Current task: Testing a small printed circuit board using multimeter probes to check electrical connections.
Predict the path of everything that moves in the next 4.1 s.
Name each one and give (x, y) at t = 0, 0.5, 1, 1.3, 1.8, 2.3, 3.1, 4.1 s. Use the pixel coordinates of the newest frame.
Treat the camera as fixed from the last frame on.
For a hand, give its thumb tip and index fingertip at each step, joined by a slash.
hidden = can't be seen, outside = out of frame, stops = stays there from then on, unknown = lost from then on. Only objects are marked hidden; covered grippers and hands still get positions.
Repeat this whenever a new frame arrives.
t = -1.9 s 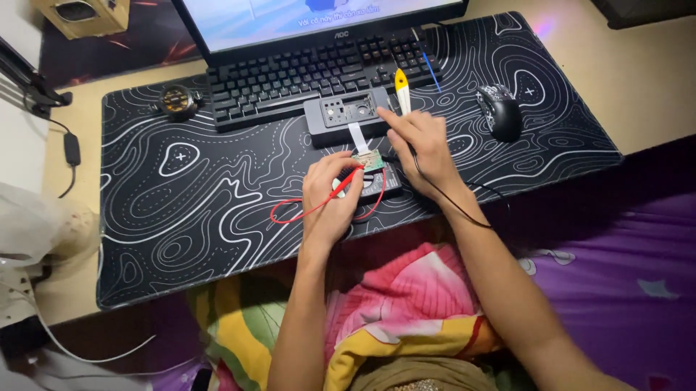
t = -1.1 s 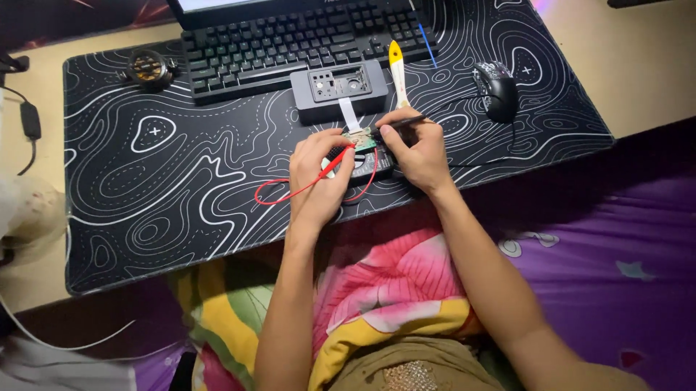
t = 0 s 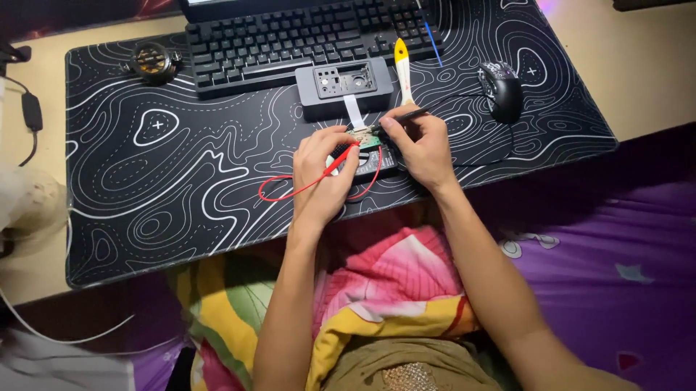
black multimeter probe: (400, 118) (405, 117) (405, 118) (405, 118) (405, 121) (405, 133) (406, 136) (401, 133)
right hand: (384, 117)/(382, 119) (388, 117)/(384, 120) (389, 116)/(384, 119) (388, 118)/(383, 120) (382, 125)/(381, 121) (375, 131)/(377, 127) stops

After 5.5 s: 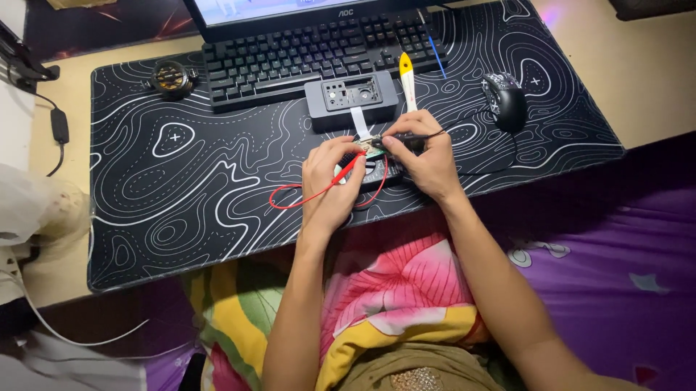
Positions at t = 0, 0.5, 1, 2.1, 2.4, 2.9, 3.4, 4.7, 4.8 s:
black multimeter probe: (405, 138) (406, 137) (405, 138) (405, 138) (404, 138) (465, 102) (520, 69) stops
right hand: (383, 138)/(384, 133) (384, 137)/(385, 132) (385, 138)/(386, 132) (382, 138)/(383, 133) (380, 139)/(383, 134) (473, 89)/(463, 80) (496, 97)/(493, 78) stops

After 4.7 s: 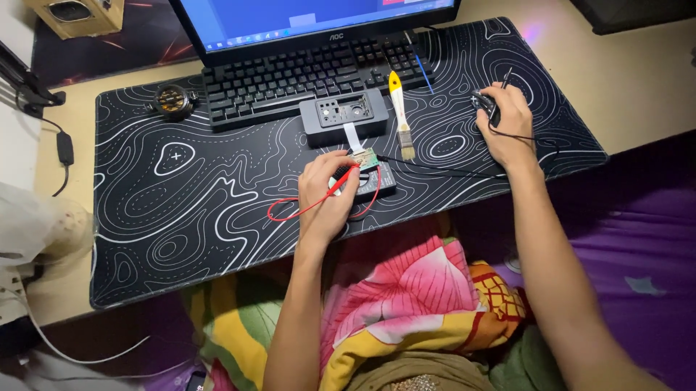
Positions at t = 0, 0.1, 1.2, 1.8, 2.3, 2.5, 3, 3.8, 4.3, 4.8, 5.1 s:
black multimeter probe: (506, 80) (504, 80) (504, 81) (500, 84) (499, 84) (505, 81) (508, 81) (504, 82) (502, 83) (503, 80) (452, 131)
right hand: (478, 109)/(480, 92) (476, 110)/(479, 92) (474, 111)/(480, 91) (471, 121)/(476, 97) (471, 122)/(476, 96) (475, 117)/(481, 94) (479, 115)/(486, 95) (476, 117)/(482, 96) (475, 120)/(479, 100) (474, 116)/(481, 97) (440, 125)/(428, 109)

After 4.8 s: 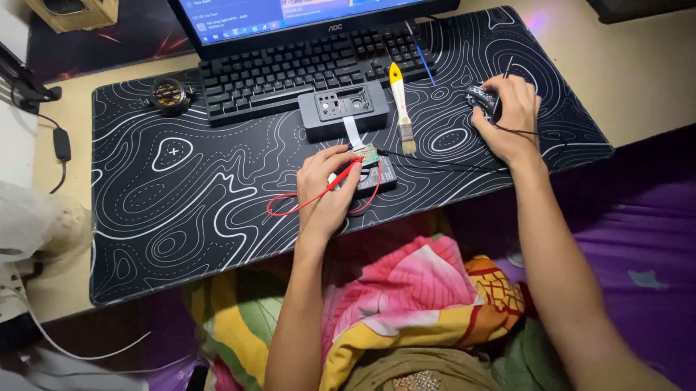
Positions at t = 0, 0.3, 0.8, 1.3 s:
black multimeter probe: (507, 72) (454, 125) (398, 151) (400, 151)
right hand: (476, 109)/(484, 89) (442, 119)/(429, 103) (377, 151)/(368, 153) (376, 154)/(373, 151)

